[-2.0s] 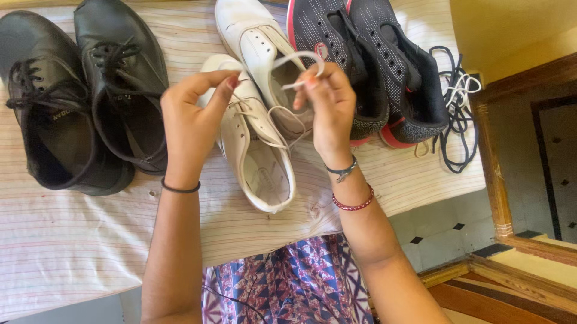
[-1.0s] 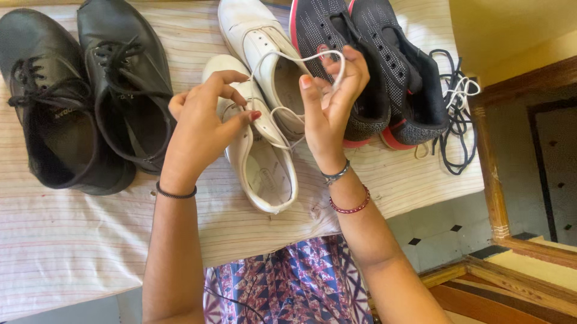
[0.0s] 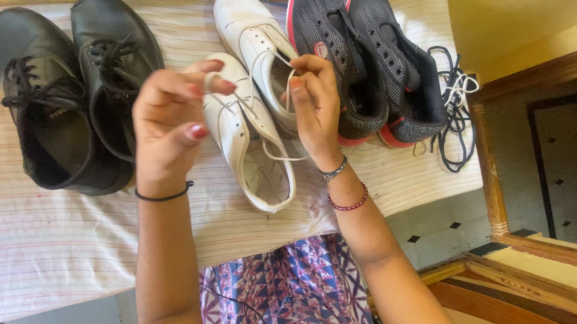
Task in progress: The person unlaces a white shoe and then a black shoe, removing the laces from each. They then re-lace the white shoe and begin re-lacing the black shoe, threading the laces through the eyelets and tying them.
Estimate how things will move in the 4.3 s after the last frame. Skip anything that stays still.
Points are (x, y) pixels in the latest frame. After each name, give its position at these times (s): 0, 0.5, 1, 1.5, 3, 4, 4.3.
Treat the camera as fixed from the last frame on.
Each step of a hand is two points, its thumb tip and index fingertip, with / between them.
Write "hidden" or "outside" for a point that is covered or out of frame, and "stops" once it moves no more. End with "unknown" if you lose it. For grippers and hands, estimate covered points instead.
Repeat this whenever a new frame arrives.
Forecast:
white shoelace: (252, 103) (230, 94) (304, 93) (192, 109) (203, 59) (222, 60) (230, 63)
left hand: (207, 127)/(199, 92) (214, 121)/(197, 92) (266, 109)/(270, 97) (160, 86)/(178, 72) (240, 101)/(235, 97) (240, 103)/(238, 97) (241, 97)/(231, 97)
right hand: (294, 84)/(288, 95) (266, 109)/(265, 105) (333, 121)/(316, 94) (270, 110)/(250, 97) (263, 108)/(262, 101) stops

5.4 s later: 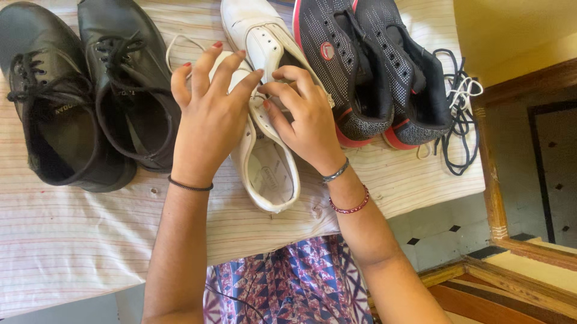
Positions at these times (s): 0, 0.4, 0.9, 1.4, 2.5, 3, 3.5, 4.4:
white shoelace: (194, 52) (193, 52) (221, 80) (231, 68) (295, 109) (343, 95) (322, 109) (257, 102)
left hand: (241, 96)/(254, 76) (242, 95)/(250, 83) (196, 63)/(200, 64) (222, 75)/(222, 80) (240, 118)/(237, 88) (223, 88)/(238, 70) (263, 96)/(261, 90) (244, 93)/(222, 111)
right hand: (265, 103)/(265, 90) (267, 102)/(265, 90) (265, 103)/(265, 92) (264, 104)/(263, 91) (306, 88)/(306, 81) (408, 76)/(402, 65) (341, 112)/(345, 106) (274, 98)/(264, 92)

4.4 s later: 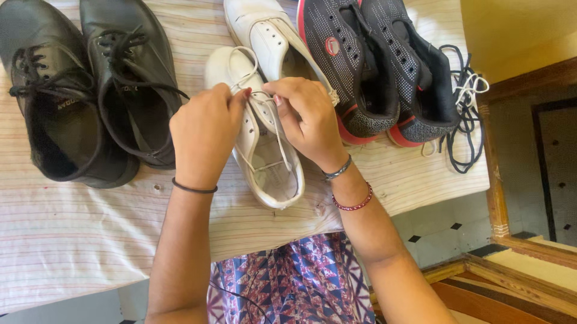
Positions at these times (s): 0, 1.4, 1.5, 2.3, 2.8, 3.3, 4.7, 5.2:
white canvas shoe: (257, 131) (259, 131) (260, 131) (259, 132) (257, 132) (257, 131) (220, 61) (218, 60)
white shoelace: (261, 99) (259, 98) (261, 98) (263, 108) (372, 78) (463, 104) (454, 118) (454, 118)
black shoelace: (122, 51) (122, 51) (122, 51) (122, 51) (122, 51) (122, 51) (122, 51) (141, 64)
left hand: (249, 90)/(226, 108) (257, 86)/(260, 78) (257, 89)/(261, 72) (252, 83)/(252, 73) (258, 88)/(252, 70) (264, 137)/(278, 84) (110, 85)/(100, 42) (126, 77)/(128, 59)
right hand: (279, 96)/(269, 89) (252, 142)/(254, 113) (253, 149)/(256, 115) (280, 132)/(266, 125) (436, 82)/(444, 75) (520, 93)/(536, 78) (248, 136)/(233, 120) (250, 128)/(241, 117)

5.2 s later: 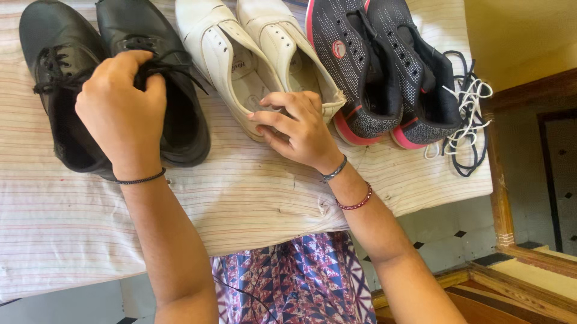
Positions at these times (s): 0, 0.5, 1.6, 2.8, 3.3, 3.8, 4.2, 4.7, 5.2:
black leather shoe: (158, 79) (184, 101) (210, 146) (211, 145) (211, 144) (213, 144) (214, 145) (221, 147) (223, 148)
black shoelace: (162, 65) (184, 79) (232, 106) (208, 122) (211, 125) (221, 131) (237, 136) (261, 120) (242, 132)
left hand: (145, 77)/(148, 60) (176, 87)/(167, 86) (233, 96)/(234, 75) (232, 119)/(237, 79) (237, 121)/(245, 77) (238, 125)/(247, 81) (242, 133)/(248, 98) (228, 136)/(248, 91) (180, 53)/(157, 22)
right hand: (261, 128)/(253, 118) (261, 128)/(257, 115) (254, 239)/(265, 206) (269, 136)/(273, 141) (243, 136)/(242, 119) (253, 139)/(258, 135) (279, 127)/(285, 127) (327, 95)/(330, 98) (374, 86)/(379, 82)

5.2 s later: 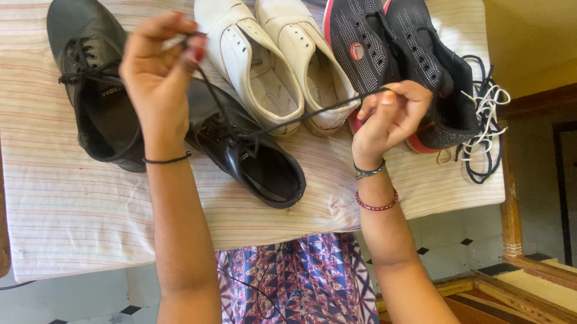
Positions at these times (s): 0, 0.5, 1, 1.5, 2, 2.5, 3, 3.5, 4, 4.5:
black shoelace: (257, 131) (248, 118) (250, 126) (246, 117) (242, 124) (246, 143) (286, 136) (247, 142) (249, 141) (255, 142)
left hand: (200, 51)/(180, 19) (180, 51)/(189, 32) (208, 47)/(209, 31) (212, 49)/(206, 31) (217, 51)/(211, 34) (218, 53)/(212, 34) (219, 54)/(214, 36) (217, 53)/(211, 36) (201, 46)/(196, 35) (205, 45)/(200, 34)
right hand: (392, 90)/(397, 86) (275, 139)/(277, 120) (265, 144)/(263, 135) (247, 147)/(244, 140) (242, 148)/(245, 146) (252, 149)/(254, 142) (386, 101)/(388, 98) (253, 159)/(255, 131) (258, 152)/(257, 137) (275, 130)/(264, 127)

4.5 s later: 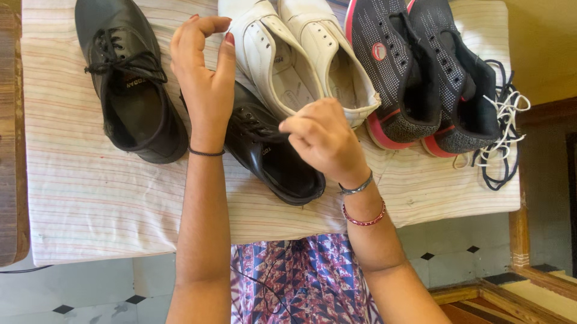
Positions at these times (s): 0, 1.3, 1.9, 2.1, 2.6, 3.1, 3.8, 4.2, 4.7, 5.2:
black shoelace: (275, 137) (273, 128) (339, 112) (339, 112) (339, 112) (253, 128) (263, 127) (264, 131) (264, 126) (262, 124)
left hand: (229, 39)/(226, 27) (228, 38)/(226, 27) (230, 39)/(227, 28) (230, 38)/(228, 26) (230, 39)/(226, 26) (233, 39)/(229, 24) (264, 114)/(264, 104) (258, 126)/(266, 101) (256, 119)/(262, 89) (260, 122)/(265, 115)
right hand: (293, 126)/(284, 122) (284, 117)/(284, 111) (277, 127)/(267, 119) (274, 128)/(269, 118) (275, 153)/(267, 146) (262, 133)/(254, 123) (276, 127)/(276, 125) (274, 121)/(271, 113) (266, 127)/(268, 120) (269, 121)/(272, 112)

